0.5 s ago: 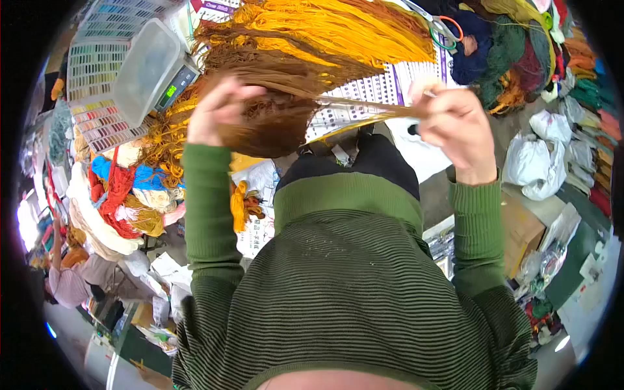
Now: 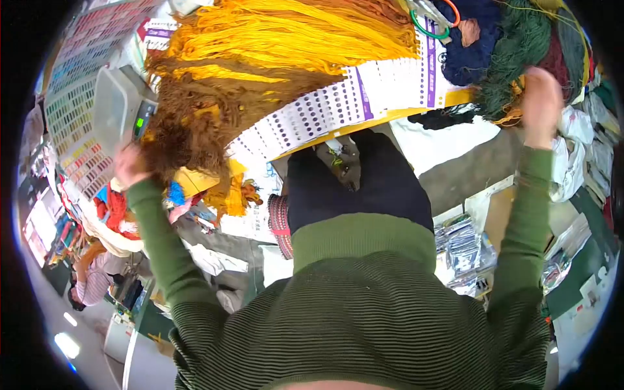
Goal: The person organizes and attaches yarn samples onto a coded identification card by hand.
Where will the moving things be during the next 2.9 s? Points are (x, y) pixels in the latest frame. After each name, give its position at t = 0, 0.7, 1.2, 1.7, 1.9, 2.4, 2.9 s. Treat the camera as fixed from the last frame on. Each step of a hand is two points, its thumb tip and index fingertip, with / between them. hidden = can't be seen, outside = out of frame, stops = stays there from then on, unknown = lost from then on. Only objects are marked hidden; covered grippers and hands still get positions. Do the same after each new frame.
thick brown yarn bundle: (175, 141) (296, 79) (309, 71) (317, 73) (317, 72) (185, 121) (205, 184)
thin bunch of brown yarn strands: (347, 129) (430, 70) (427, 77) (420, 77) (422, 82) hidden hidden
left hand: (128, 144)/(123, 136) (351, 85)/(350, 83) (347, 74)/(347, 73) (358, 81)/(363, 74) (345, 76)/(340, 71) (112, 124)/(122, 110) (202, 180)/(244, 150)
right hand: (535, 78)/(530, 69) (371, 75)/(375, 72) (368, 90)/(368, 75) (372, 80)/(369, 70) (358, 87)/(359, 69) (352, 88)/(354, 68) (271, 172)/(270, 171)

